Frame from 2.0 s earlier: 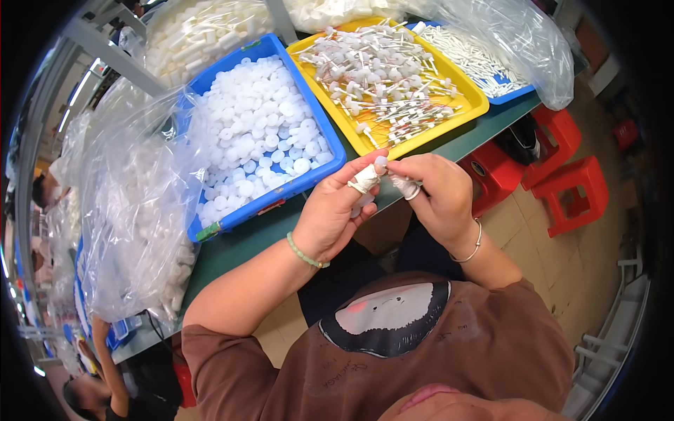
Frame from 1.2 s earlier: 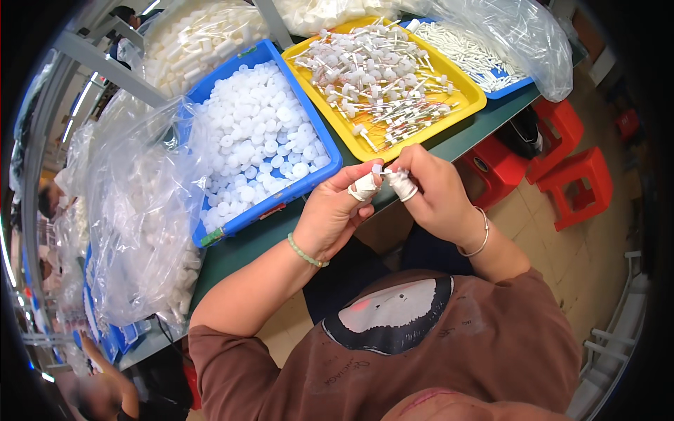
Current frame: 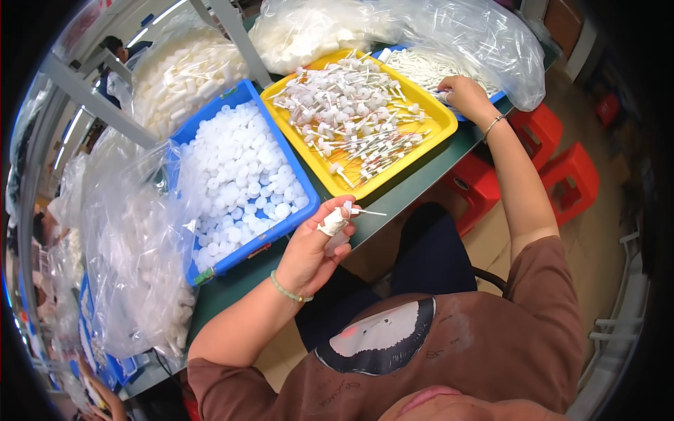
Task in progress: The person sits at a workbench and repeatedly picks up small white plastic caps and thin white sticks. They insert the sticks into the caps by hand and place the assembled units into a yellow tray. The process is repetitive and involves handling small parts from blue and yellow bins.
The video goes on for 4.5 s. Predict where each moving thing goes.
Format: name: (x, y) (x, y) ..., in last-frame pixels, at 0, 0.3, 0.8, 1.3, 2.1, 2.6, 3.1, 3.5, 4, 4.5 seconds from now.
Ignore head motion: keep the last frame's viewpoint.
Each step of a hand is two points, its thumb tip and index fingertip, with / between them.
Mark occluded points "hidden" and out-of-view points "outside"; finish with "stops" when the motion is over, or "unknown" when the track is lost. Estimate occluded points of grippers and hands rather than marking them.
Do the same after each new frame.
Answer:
thin white stick with wire: hidden hidden hidden hidden hidden (392, 207) (388, 215) (374, 208) (369, 206) (367, 214)
left hand: (340, 213)/(350, 199) (343, 210)/(354, 195) (341, 209)/(347, 196) (348, 210)/(355, 200) (347, 212)/(366, 197) (345, 206)/(356, 192) (344, 207)/(355, 187) (348, 211)/(354, 187) (352, 210)/(359, 196) (355, 213)/(360, 206)
right hand: (447, 94)/(444, 92) (452, 88)/(447, 81) (397, 215)/(389, 205) (386, 217)/(379, 205) (383, 118)/(380, 112) (383, 215)/(379, 199) (377, 215)/(377, 205) (366, 218)/(368, 198) (376, 216)/(377, 204) (370, 225)/(369, 207)

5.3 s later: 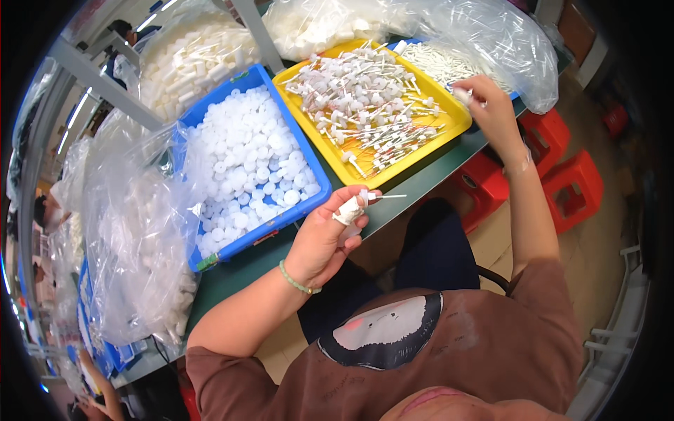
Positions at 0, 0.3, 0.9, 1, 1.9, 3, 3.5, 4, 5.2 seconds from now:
left hand: (360, 200)/(367, 191) (358, 198)/(367, 188) (363, 204)/(368, 193) (364, 203)/(369, 193) (357, 208)/(377, 197) (350, 203)/(373, 192) (354, 206)/(375, 193) (349, 197)/(371, 190) (358, 202)/(381, 192)
right hand: (461, 96)/(457, 90) (417, 202)/(408, 190) (412, 207)/(405, 193) (407, 206)/(397, 192) (396, 103)/(387, 96) (386, 124)/(377, 125) (379, 123)/(360, 123) (352, 94)/(342, 107) (394, 32)/(378, 34)

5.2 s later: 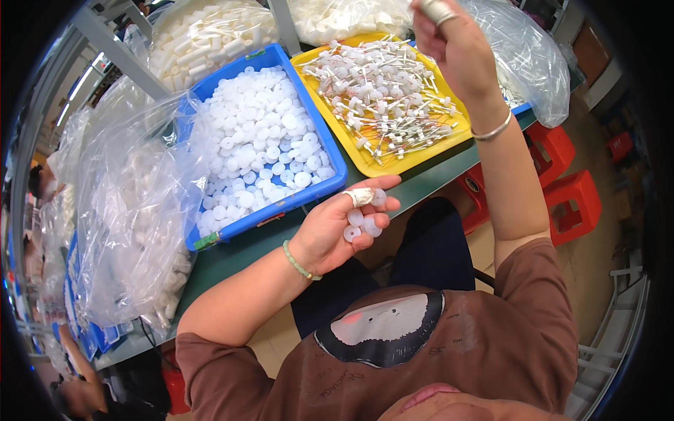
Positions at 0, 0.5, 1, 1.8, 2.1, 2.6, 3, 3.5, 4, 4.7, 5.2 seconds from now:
round white plastic cap: (378, 197) (384, 190) (372, 183) (378, 183) (381, 187) (383, 189) (381, 185) (381, 187) (382, 187) (381, 185) (385, 190)
thin white stick with wire: hidden hidden hidden (417, 222) (417, 225) (430, 219) (426, 220) (410, 214) (418, 211) (406, 211) (412, 198)
left hand: (370, 190)/(391, 184) (369, 186)/(390, 180) (372, 184)/(386, 174) (371, 185)/(385, 174) (370, 189)/(389, 179) (375, 190)/(390, 180) (374, 192)/(386, 176) (378, 198)/(382, 175) (379, 199)/(386, 176) (379, 201)/(387, 178) (385, 203)/(389, 182)
right hand: (423, 27)/(407, 27) (384, 138)/(371, 135) (416, 149)/(395, 128) (400, 206)/(387, 210) (405, 206)/(389, 221) (416, 196)/(396, 204) (412, 198)/(394, 198) (402, 216)/(403, 197) (409, 213)/(400, 199) (403, 202)/(394, 188) (407, 205)/(410, 195)

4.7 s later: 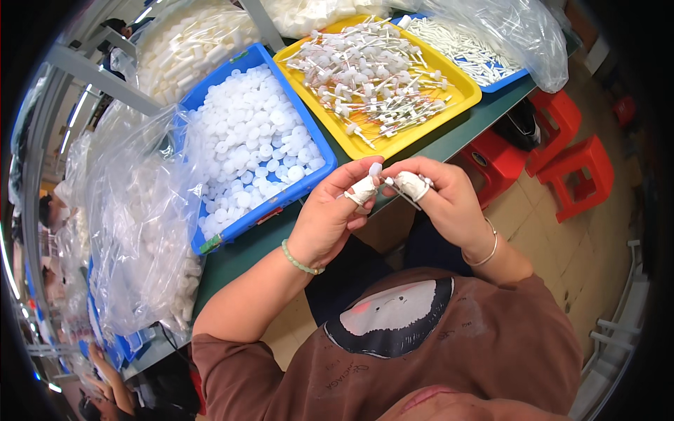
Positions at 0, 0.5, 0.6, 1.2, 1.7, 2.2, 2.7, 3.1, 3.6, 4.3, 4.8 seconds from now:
round white plastic cap: (375, 169) (378, 174) (381, 177) (381, 180) (369, 170) (367, 167) (366, 167) (370, 171) (375, 174) (387, 179) hidden
thin white stick with wire: (402, 194) (407, 180) (399, 181) (394, 191) (394, 178) (394, 172) (395, 173) (385, 176) (388, 178) hidden hidden
left hand: (373, 187)/(381, 162) (378, 188)/(382, 166) (378, 190)/(384, 170) (382, 192)/(383, 179) (367, 179)/(370, 166) (363, 175)/(365, 160) (365, 176)/(365, 162) (369, 180)/(370, 170) (374, 188)/(378, 172) (387, 195)/(386, 162) (363, 182)/(382, 165)
right hand: (397, 185)/(388, 172) (402, 188)/(405, 176) (401, 188)/(403, 179) (397, 188)/(400, 182) (476, 73)/(472, 67) (434, 177)/(425, 163) (425, 187)/(418, 171) (408, 187)/(401, 168) (404, 185)/(402, 164) (398, 189)/(391, 182) (392, 28)/(378, 24)

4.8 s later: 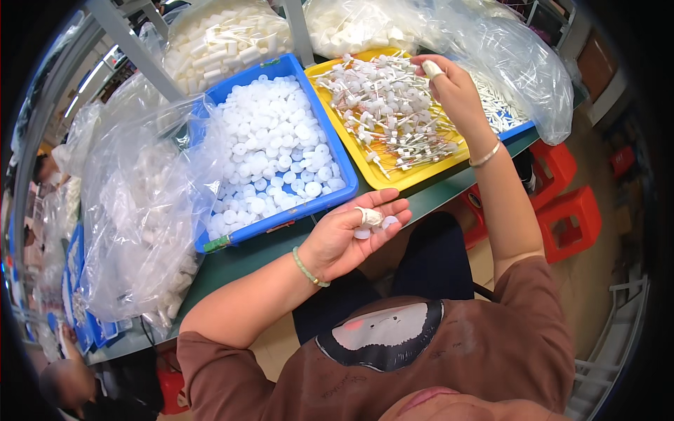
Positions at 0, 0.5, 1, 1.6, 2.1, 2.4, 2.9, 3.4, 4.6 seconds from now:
round white plastic cap: (390, 221) (391, 214) (383, 209) (388, 201) (389, 201) (391, 203) (391, 204) (390, 204) (386, 199)
thin white stick with wire: hidden (416, 201) (414, 205) (411, 207) (409, 211) (418, 210) (401, 208) (398, 210) (408, 204)
right hand: (424, 68)/(411, 61) (419, 205)/(410, 191) (416, 212)/(410, 197) (415, 217)/(412, 198) (413, 222)/(412, 202) (405, 216)/(414, 204) (407, 227)/(405, 218) (395, 221)/(399, 202) (495, 110)/(493, 101)

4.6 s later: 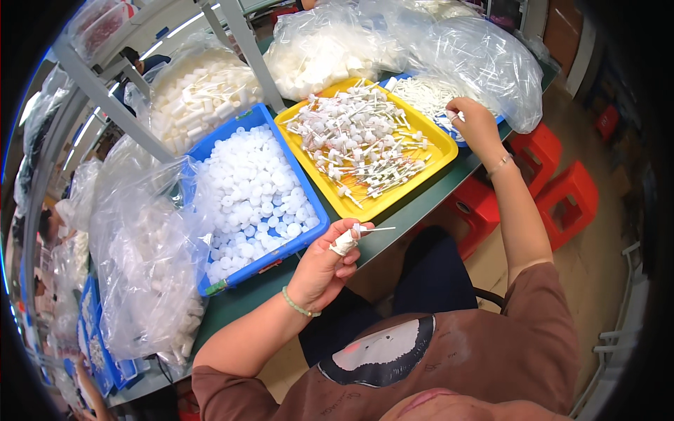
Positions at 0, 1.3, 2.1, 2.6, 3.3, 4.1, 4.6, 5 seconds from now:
round white plastic cap: hidden hidden (359, 248) (353, 233) (358, 226) (363, 228) (359, 227) (357, 231)
thin white stick with wire: hidden hidden hidden (406, 227) (405, 234) (404, 233) (373, 234) (367, 235)
right hand: (455, 116)/(452, 108) (390, 240)/(385, 222) (405, 114)/(385, 115) (399, 198)/(383, 212) (392, 239)/(382, 229) (391, 239)/(386, 225) (379, 241)/(373, 226) (374, 245)/(375, 236)

